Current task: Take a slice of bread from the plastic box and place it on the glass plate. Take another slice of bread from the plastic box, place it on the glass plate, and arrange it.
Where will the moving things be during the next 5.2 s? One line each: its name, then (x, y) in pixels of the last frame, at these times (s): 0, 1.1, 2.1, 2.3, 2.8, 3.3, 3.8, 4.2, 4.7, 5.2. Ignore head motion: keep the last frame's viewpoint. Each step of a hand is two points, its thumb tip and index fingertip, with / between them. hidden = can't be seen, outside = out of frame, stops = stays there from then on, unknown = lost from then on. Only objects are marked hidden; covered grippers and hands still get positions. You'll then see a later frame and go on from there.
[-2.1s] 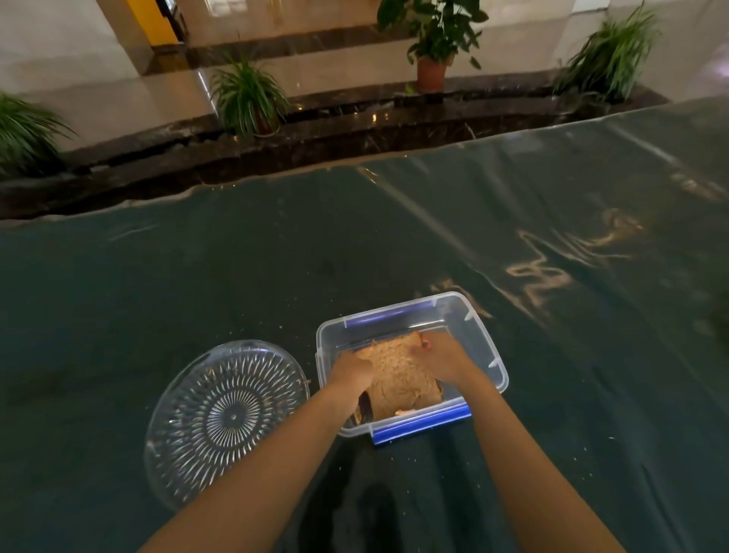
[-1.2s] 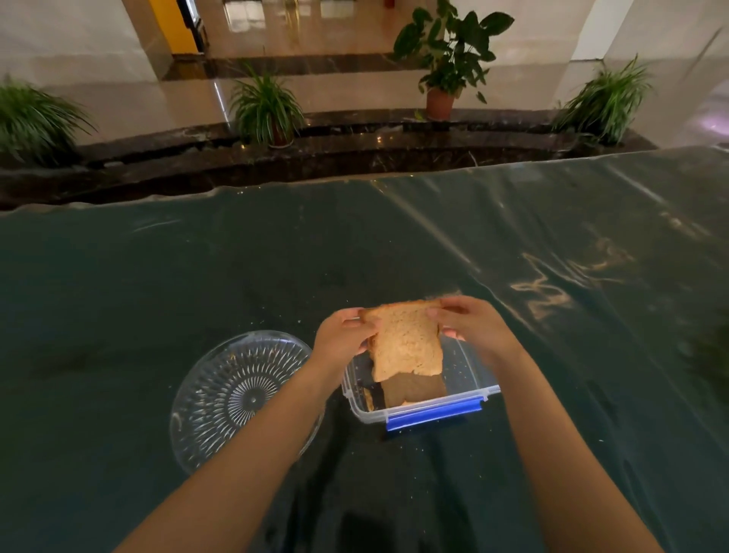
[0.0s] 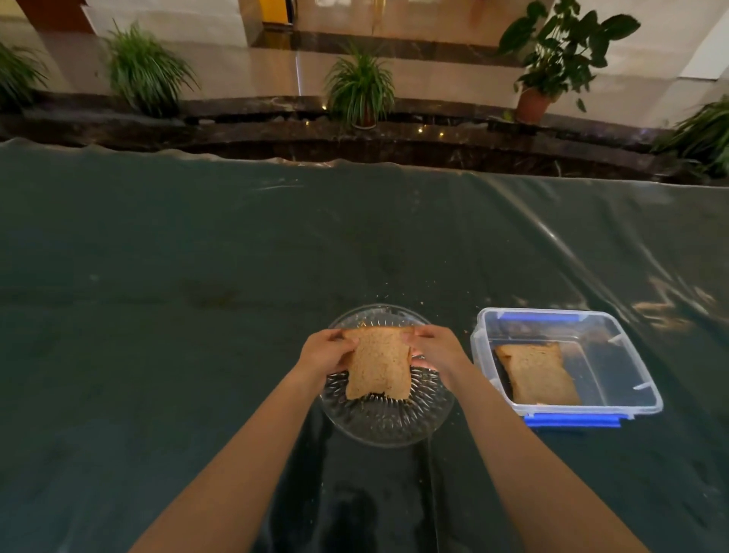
brown bread slice: (379, 363) (384, 349) (379, 341) stops
brown bread slice: (539, 374) (539, 374) (539, 374) (539, 374) (539, 374) (539, 376) (544, 375) (575, 357) (528, 314) (392, 365)
left hand: (356, 344)/(353, 338) (352, 325)/(344, 316) (495, 339)/(505, 339) (530, 349)/(533, 347) (524, 346)/(532, 356) (512, 345)/(525, 356) (538, 354)/(516, 347) (562, 326)/(539, 325) (521, 281)/(490, 271) (370, 344)/(372, 337)
right hand: (403, 338)/(402, 335) (410, 321)/(415, 319) (535, 344)/(529, 331) (568, 351)/(560, 344) (573, 357)/(571, 362) (552, 341)/(545, 346) (559, 346)/(557, 353) (600, 326)/(595, 335) (560, 283)/(549, 282) (416, 333)/(413, 336)

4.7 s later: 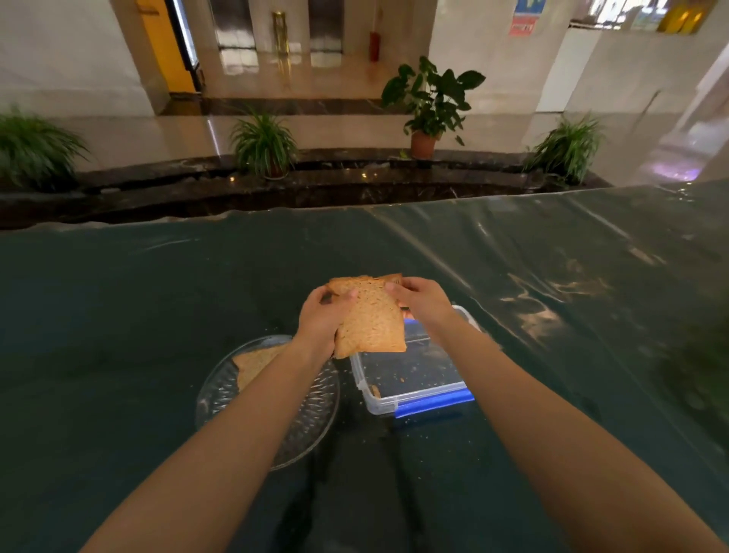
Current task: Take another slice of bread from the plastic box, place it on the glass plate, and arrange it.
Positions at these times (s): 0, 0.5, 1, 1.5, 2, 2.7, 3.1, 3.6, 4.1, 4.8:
brown bread slice: (369, 316) (270, 388) (270, 386) (273, 384) (273, 382) (269, 380) (271, 381) (273, 382) (272, 380) (270, 394)
left hand: (355, 289)/(339, 286) (243, 372)/(249, 366) (241, 371)/(243, 368) (240, 372)/(242, 366) (242, 367)/(231, 359) (245, 378)/(234, 368) (253, 382)/(239, 370) (255, 386)/(244, 370) (253, 381)/(240, 364) (249, 396)/(245, 381)
right hand: (386, 286)/(385, 286) (286, 353)/(289, 357) (280, 353)/(286, 358) (283, 350)/(292, 354) (280, 349)/(303, 344) (271, 372)/(299, 351) (270, 374)/(295, 359) (275, 377)/(290, 362) (277, 370)/(298, 351) (276, 381)/(292, 367)

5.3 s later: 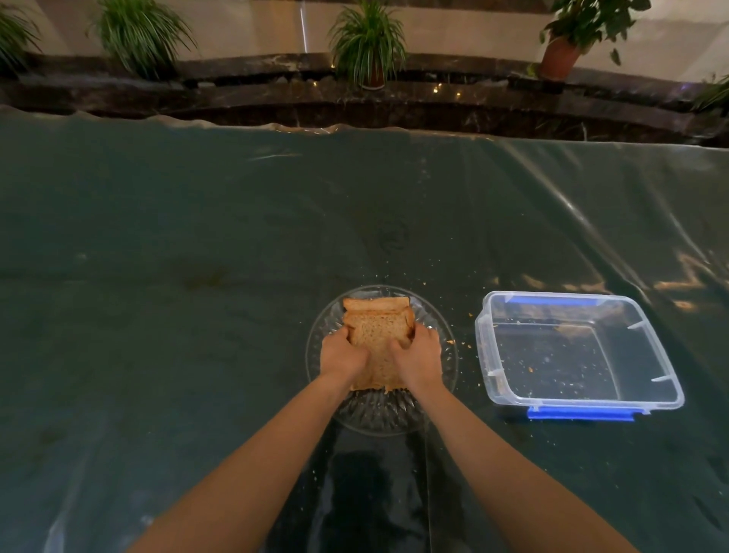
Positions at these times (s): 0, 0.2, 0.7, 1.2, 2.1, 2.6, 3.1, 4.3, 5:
brown bread slice: (378, 350) (379, 351) (383, 355) (378, 348) (379, 363) (381, 373) (380, 376) stops
left hand: (362, 350)/(348, 327) (364, 351)/(349, 329) (369, 356)/(358, 339) (361, 347)/(344, 321) (355, 364)/(349, 336) (353, 370)/(353, 348) (352, 378)/(354, 368) (351, 376)/(359, 363) (354, 373)/(355, 359)
right hand: (391, 339)/(407, 328) (391, 340)/(410, 328) (396, 342)/(414, 328) (389, 340)/(414, 326) (398, 356)/(410, 344) (399, 370)/(410, 355) (401, 371)/(413, 360) (403, 373)/(413, 359) (399, 377)/(404, 374)

